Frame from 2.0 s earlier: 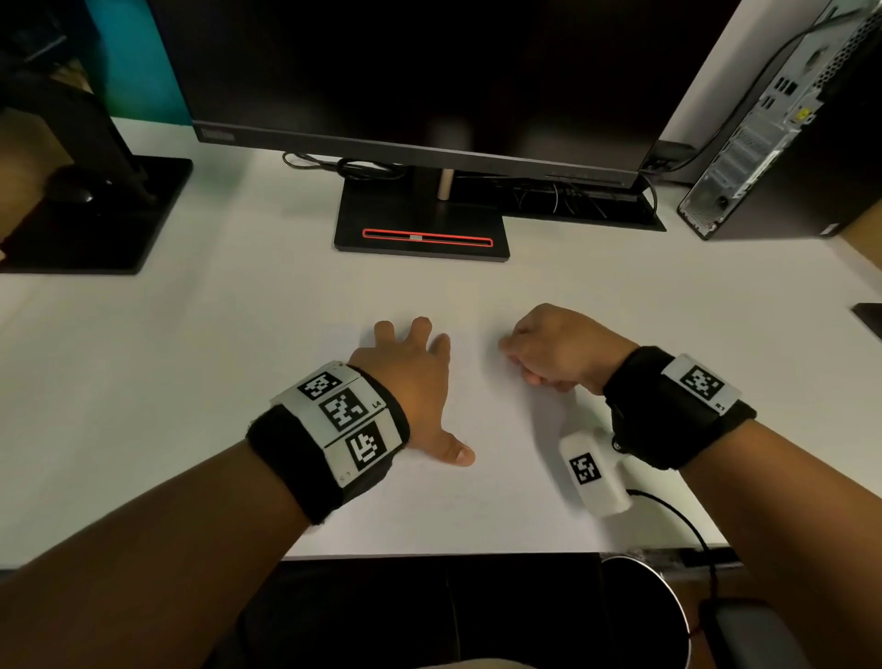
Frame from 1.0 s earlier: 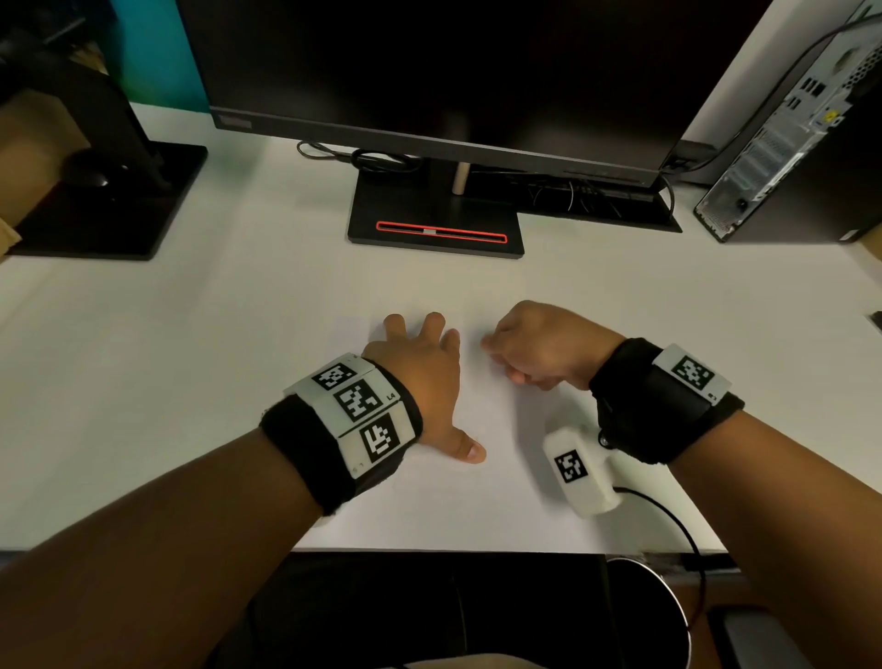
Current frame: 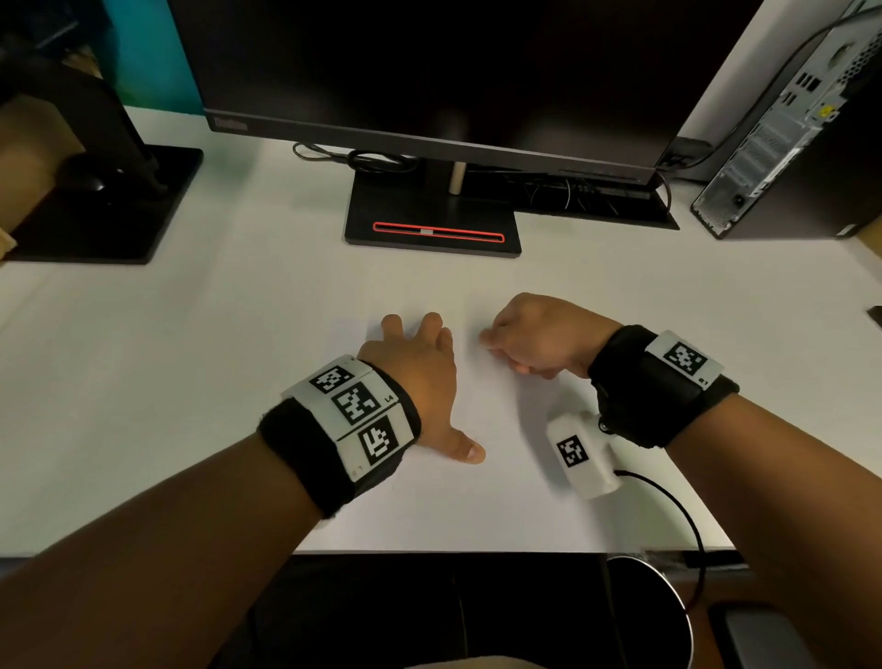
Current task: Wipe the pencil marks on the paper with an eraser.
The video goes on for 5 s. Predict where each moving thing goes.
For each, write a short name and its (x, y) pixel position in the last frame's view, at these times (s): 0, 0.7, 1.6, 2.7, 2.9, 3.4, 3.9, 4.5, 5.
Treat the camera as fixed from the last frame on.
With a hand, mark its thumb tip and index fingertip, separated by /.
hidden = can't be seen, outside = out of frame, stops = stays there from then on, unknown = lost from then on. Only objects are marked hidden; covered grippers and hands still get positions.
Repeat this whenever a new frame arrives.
small white eraser: hidden (474, 385) hidden hidden (485, 417) hidden hidden hidden (506, 442)
left hand: (480, 454)/(439, 334) (478, 455)/(441, 332) (478, 455)/(452, 334) (485, 455)/(479, 352) (485, 455)/(479, 351) (488, 455)/(480, 349) (477, 483)/(480, 353) stops
right hand: (487, 340)/(505, 363) (484, 368)/(510, 395) (505, 355)/(537, 385) (506, 378)/(541, 403) (491, 405)/(532, 428) (500, 390)/(536, 417) (510, 397)/(550, 422) (512, 401)/(553, 427) (507, 435)/(555, 457)

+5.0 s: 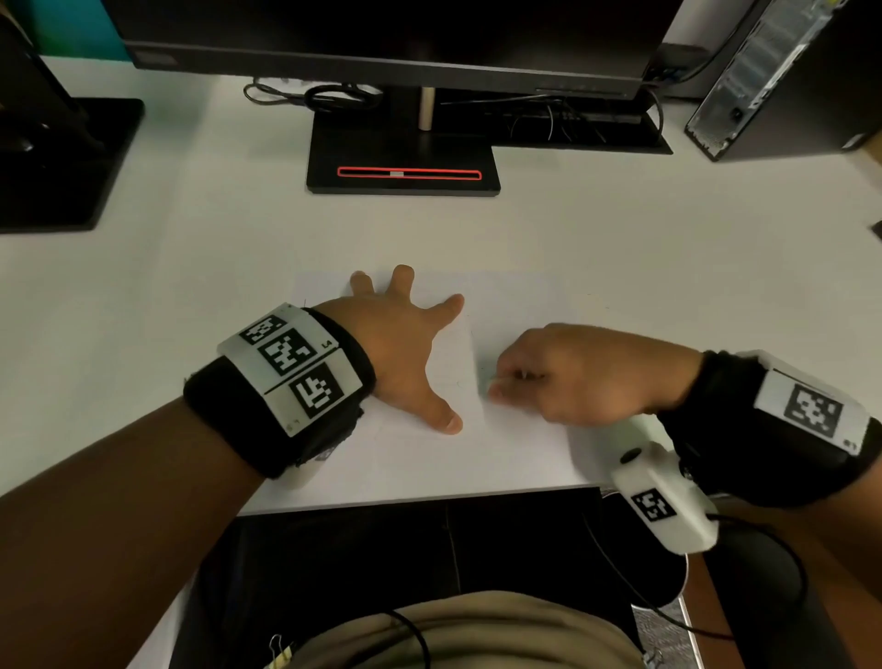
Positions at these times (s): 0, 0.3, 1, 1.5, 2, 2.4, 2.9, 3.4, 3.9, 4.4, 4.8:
small white eraser: (488, 388) (495, 380) (472, 374) (461, 360) (457, 362) (457, 384) (475, 363) (496, 350) (500, 372) (494, 432) (504, 400)
left hand: (459, 428)/(459, 296) (459, 428)/(457, 295) (459, 428)/(457, 296) (460, 428)/(458, 296) (459, 427)/(457, 295) (460, 428)/(456, 295) (461, 426)/(454, 294) (458, 436)/(470, 304) (431, 484)/(463, 326) stops
right hand: (489, 381)/(539, 399) (492, 380)/(542, 399) (470, 372)/(516, 392) (462, 353)/(504, 376) (458, 354)/(504, 377) (457, 379)/(505, 397) (474, 361)/(519, 384) (497, 350)/(523, 385) (500, 366)/(535, 402) (494, 422)/(540, 442) (500, 402)/(546, 428)

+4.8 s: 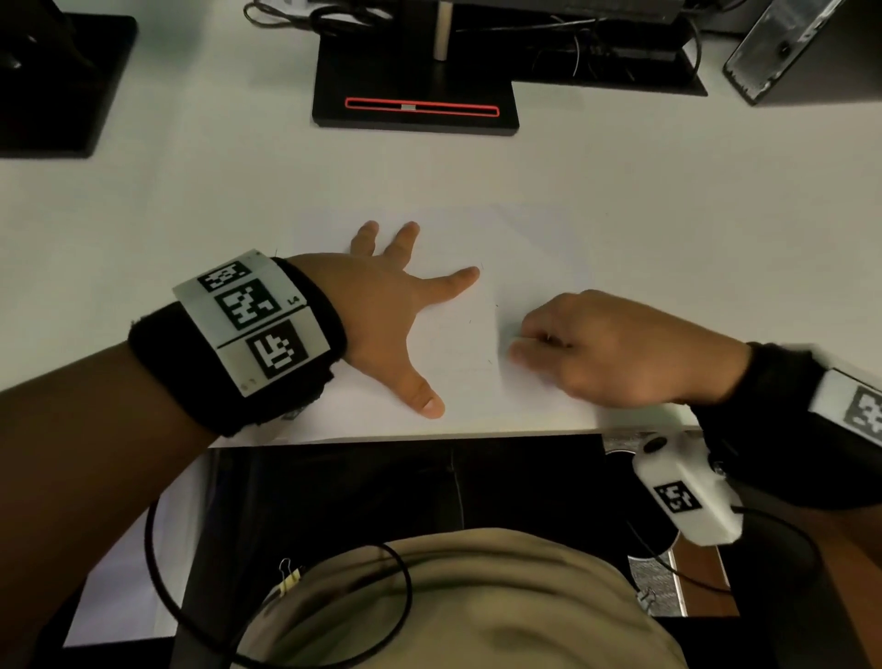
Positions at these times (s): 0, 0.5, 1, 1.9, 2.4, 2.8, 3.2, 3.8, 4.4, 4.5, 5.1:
small white eraser: (514, 343) (496, 347) (472, 388) (450, 382) (474, 338) (476, 361) (492, 317) (466, 327) (460, 334) (449, 334) (461, 292)
right hand: (510, 345)/(556, 372) (497, 346)/(543, 373) (473, 381)/(524, 404) (452, 374)/(499, 404) (472, 334)/(516, 365) (476, 355)/(522, 381) (491, 315)/(529, 348) (466, 322)/(513, 349) (459, 330)/(508, 354) (452, 332)/(498, 357) (464, 289)/(510, 316)

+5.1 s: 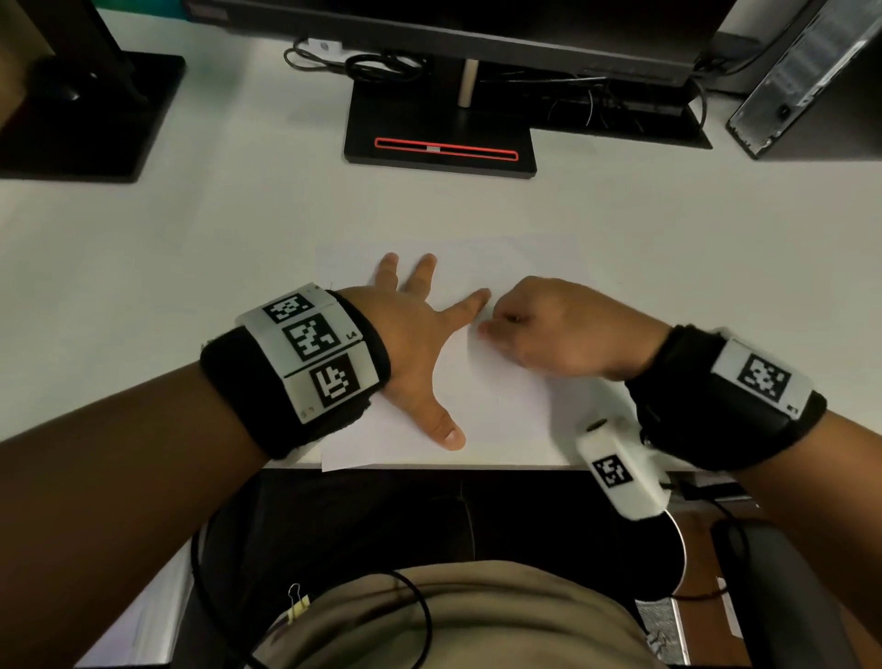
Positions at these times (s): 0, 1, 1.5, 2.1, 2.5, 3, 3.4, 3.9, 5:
small white eraser: (481, 326) (459, 337) (488, 311) (637, 264) (573, 279) (590, 271) (466, 311) (454, 287) (564, 249)
left hand: (454, 451)/(481, 289) (454, 447)/(463, 283) (453, 448)/(462, 283) (393, 439)/(419, 268) (400, 438)/(417, 265) (407, 437)/(427, 263) (415, 437)/(413, 264) (416, 433)/(391, 260) (393, 400)/(388, 258)
right hand: (484, 322)/(527, 350) (464, 326)/(514, 350) (493, 305)/(532, 334) (625, 263)/(621, 272) (568, 274)/(564, 284) (588, 273)/(580, 286) (466, 301)/(446, 325) (457, 275)/(435, 304) (566, 244)/(548, 269)

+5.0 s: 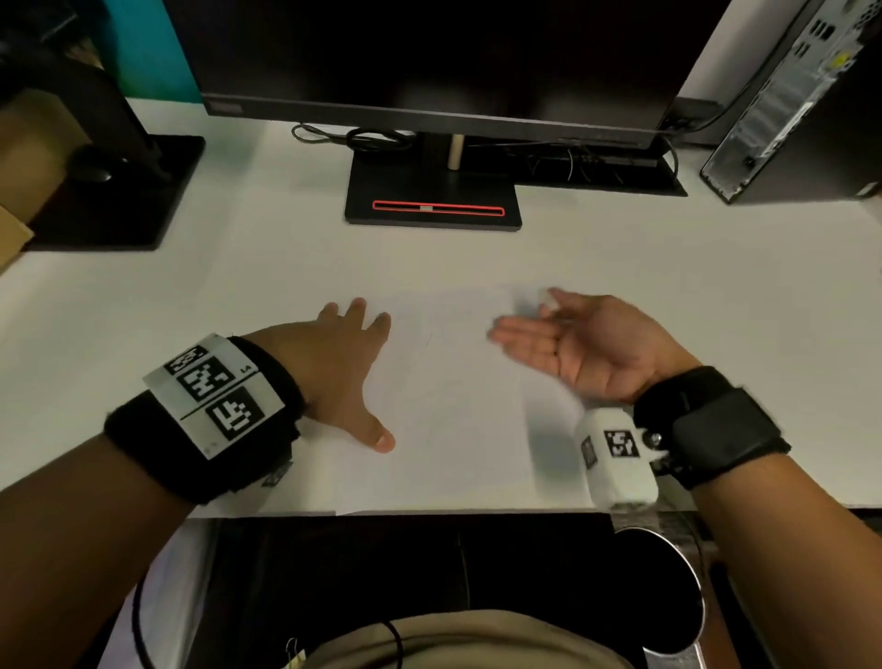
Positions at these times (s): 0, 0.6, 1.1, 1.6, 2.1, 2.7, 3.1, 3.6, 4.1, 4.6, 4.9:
small white eraser: (547, 298) (497, 312) hidden hidden hidden hidden hidden hidden hidden hidden hidden
left hand: (389, 447)/(384, 311) (389, 476)/(389, 317) stops
right hand: (549, 293)/(533, 317) (500, 310)/(510, 334) (490, 306)/(505, 332) (490, 309)/(505, 334) (473, 309)/(488, 338) (465, 295)/(481, 326) (441, 298)/(458, 327) (461, 304)/(480, 332) (466, 311)/(491, 338) (471, 319)/(501, 347) (485, 317)/(514, 348)

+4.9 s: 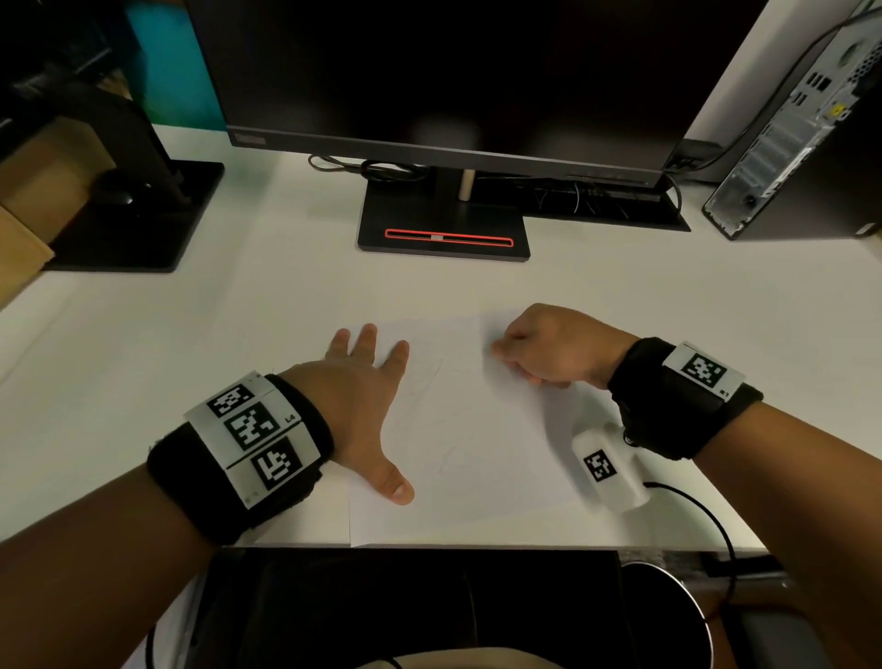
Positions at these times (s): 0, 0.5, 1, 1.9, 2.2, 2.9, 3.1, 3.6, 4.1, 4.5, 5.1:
small white eraser: hidden hidden hidden hidden hidden hidden hidden hidden hidden (462, 406) (464, 442)
right hand: (494, 347)/(523, 378) (502, 352)/(531, 382) (482, 346)/(512, 378) (462, 340)/(496, 366) (459, 342)/(491, 369) (456, 359)/(489, 382) (462, 368)/(498, 391) (464, 363)/(499, 390) (462, 365)/(501, 388) (465, 393)/(507, 413) (465, 431)/(515, 442)

